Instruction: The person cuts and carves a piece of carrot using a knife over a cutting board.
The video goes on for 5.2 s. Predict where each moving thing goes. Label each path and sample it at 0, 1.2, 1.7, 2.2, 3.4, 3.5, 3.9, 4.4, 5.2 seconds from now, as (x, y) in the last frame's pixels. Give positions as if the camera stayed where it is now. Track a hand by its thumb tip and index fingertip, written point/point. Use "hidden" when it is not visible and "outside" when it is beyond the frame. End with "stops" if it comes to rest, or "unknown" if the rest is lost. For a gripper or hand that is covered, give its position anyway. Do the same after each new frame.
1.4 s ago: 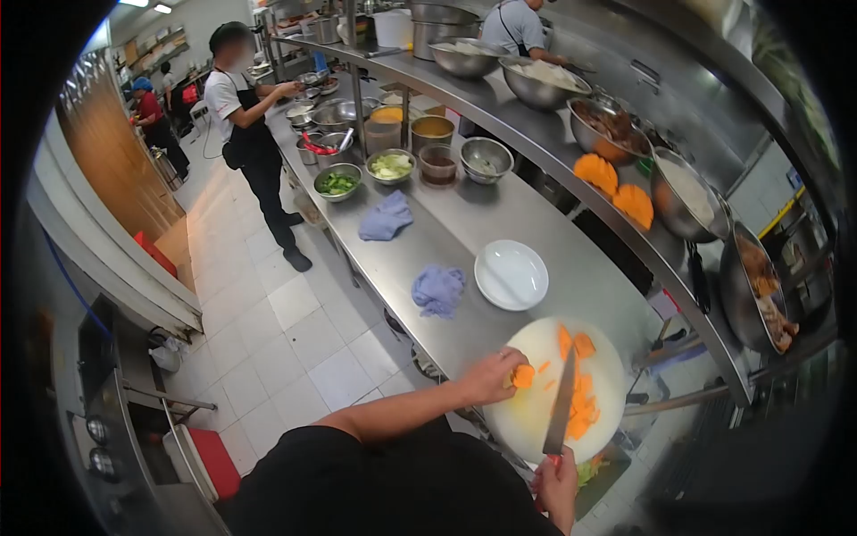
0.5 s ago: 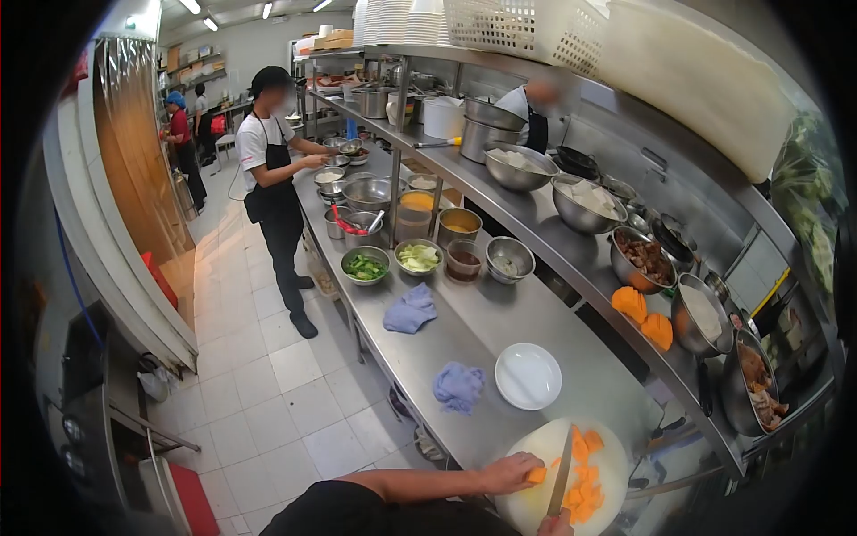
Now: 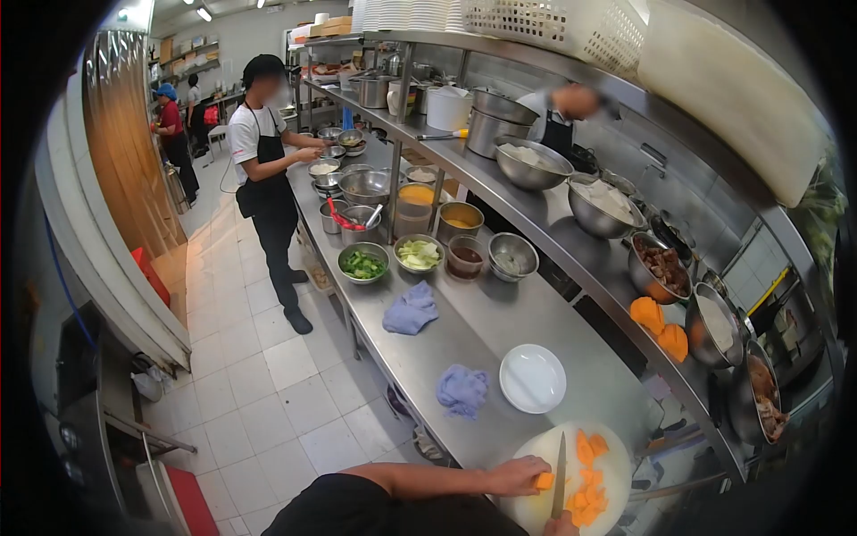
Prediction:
red-handled chef's knife: (560, 489) (557, 482) (583, 490) (572, 502) (556, 511) (556, 511) (557, 508) (551, 509) (558, 530)
short carrot chunk: (544, 480) (544, 481) (550, 467) (553, 464) (547, 484) stops
left hand: (534, 490)/(550, 468) (532, 487)/(549, 468) (548, 473)/(551, 453) (552, 467)/(552, 454) (543, 492)/(549, 475) (543, 492)/(550, 476) (544, 491)/(552, 476) (543, 491)/(550, 475) (540, 503)/(551, 482)
right hand: (551, 522)/(554, 520) (547, 509)/(559, 506) (555, 515)/(574, 511) (550, 531)/(551, 527) outside outside outside outside outside

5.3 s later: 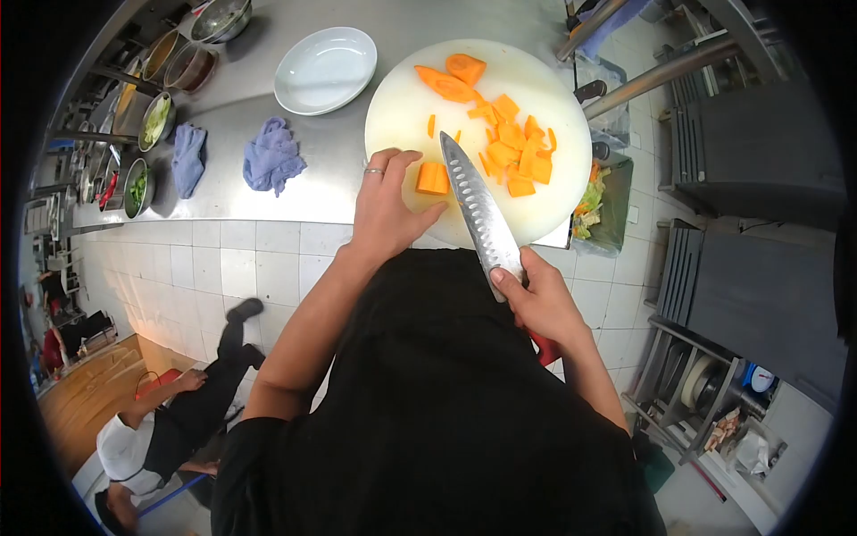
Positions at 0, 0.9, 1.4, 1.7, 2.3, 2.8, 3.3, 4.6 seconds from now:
left hand: (435, 192)/(420, 151) (433, 192)/(420, 170) (433, 193)/(436, 161) stops

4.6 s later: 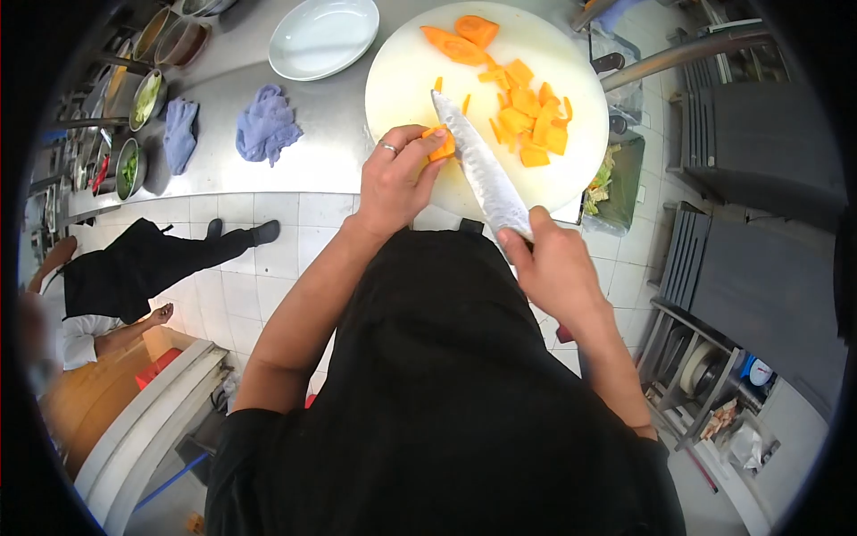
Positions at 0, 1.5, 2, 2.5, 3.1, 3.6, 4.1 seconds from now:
right hand: (503, 233)/(530, 235) (502, 238)/(506, 253) (500, 238)/(507, 256) (500, 231)/(505, 244) (496, 223)/(516, 237) (492, 217)/(513, 231) (503, 211)/(514, 234)

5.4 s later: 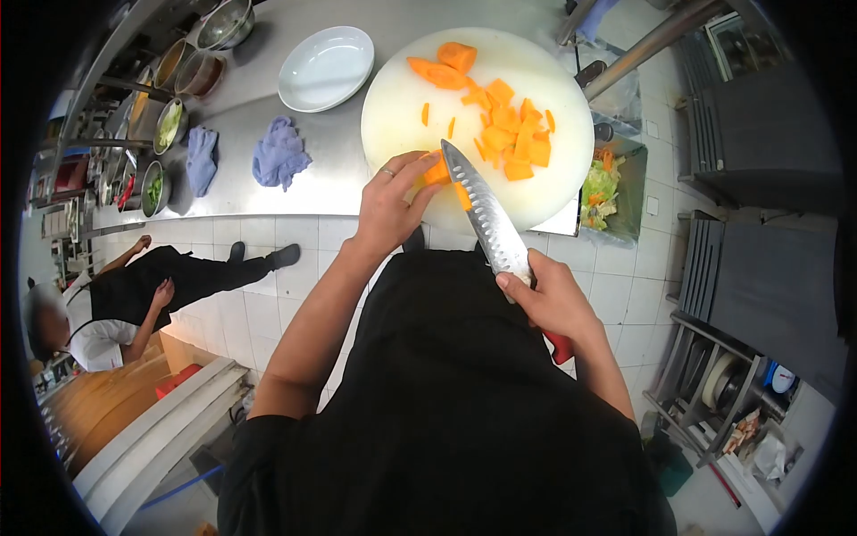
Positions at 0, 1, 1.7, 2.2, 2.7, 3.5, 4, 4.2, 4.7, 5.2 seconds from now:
red-handled chef's knife: (497, 234) (496, 233) (492, 223) (489, 216) (483, 216) (494, 223) (494, 222) (491, 218) (484, 210) (479, 208)
right hand: (500, 274)/(517, 280) (499, 268)/(508, 271) (495, 258)/(514, 266) (496, 251)/(523, 254) (490, 257)/(517, 257) (497, 259)/(509, 265) (497, 257)/(518, 266) (495, 252)/(516, 262) (482, 244)/(499, 252) (477, 238)/(492, 246)

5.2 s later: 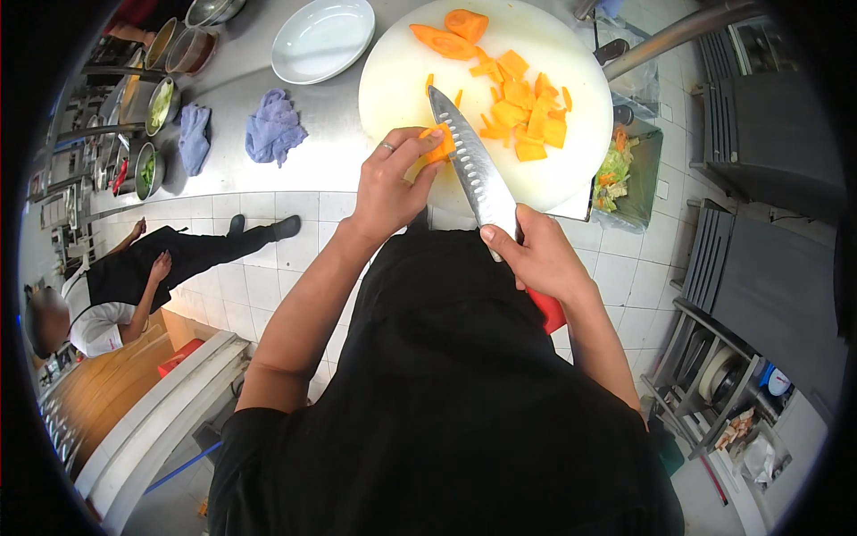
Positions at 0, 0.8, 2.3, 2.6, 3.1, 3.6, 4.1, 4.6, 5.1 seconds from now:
red-handled chef's knife: (487, 192) (521, 194) (600, 138) (530, 178) (569, 155) (508, 178) (487, 190) (485, 210) (487, 211)
short carrot chunk: (438, 143) (418, 129) (378, 134) (393, 132) (396, 128) (400, 125) (408, 144) stops
left hand: (435, 161)/(441, 132) (423, 136)/(407, 96) (469, 147)/(454, 88) (393, 151)/(399, 85) (437, 124)/(422, 81) (418, 136)/(390, 110) (417, 168)/(392, 123) (410, 161)/(403, 130) (409, 160)/(404, 135)
right hand: (483, 225)/(500, 233) (517, 236)/(538, 248) (578, 196)/(590, 196) (536, 232)/(555, 230) (565, 209)/(581, 209) (522, 232)/(546, 228) (507, 240)/(530, 234) (493, 250)/(506, 255) (495, 248)/(509, 256)

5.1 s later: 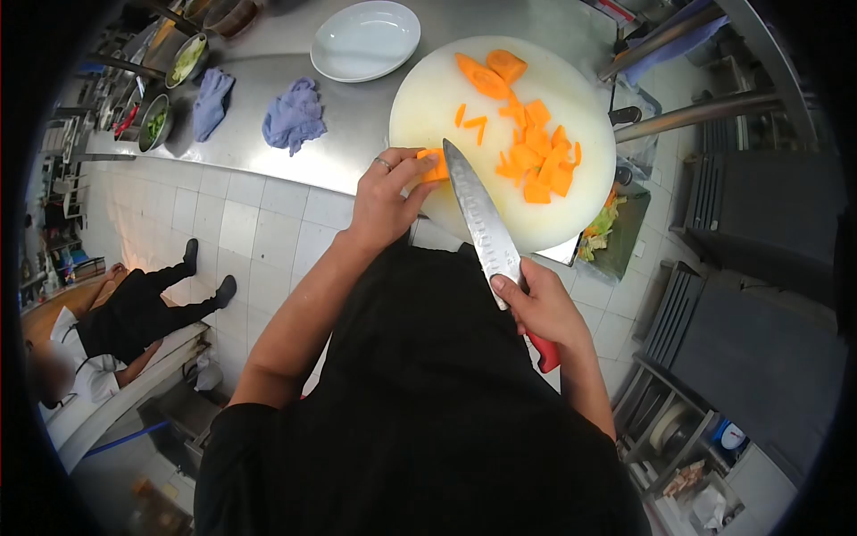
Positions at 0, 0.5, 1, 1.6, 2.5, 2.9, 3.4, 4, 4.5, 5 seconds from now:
red-handled chef's knife: (491, 241) (490, 239) (492, 240) (490, 230) (483, 219) (482, 218) (494, 216) (491, 233) (491, 232) (486, 225)
right hand: (494, 276)/(502, 286) (491, 273)/(500, 282) (494, 275)/(500, 283) (491, 266)/(502, 275) (480, 253)/(501, 260) (481, 251)/(509, 258) (497, 249)/(517, 256) (488, 265)/(497, 275) (489, 265)/(498, 272) (484, 257)/(499, 270)

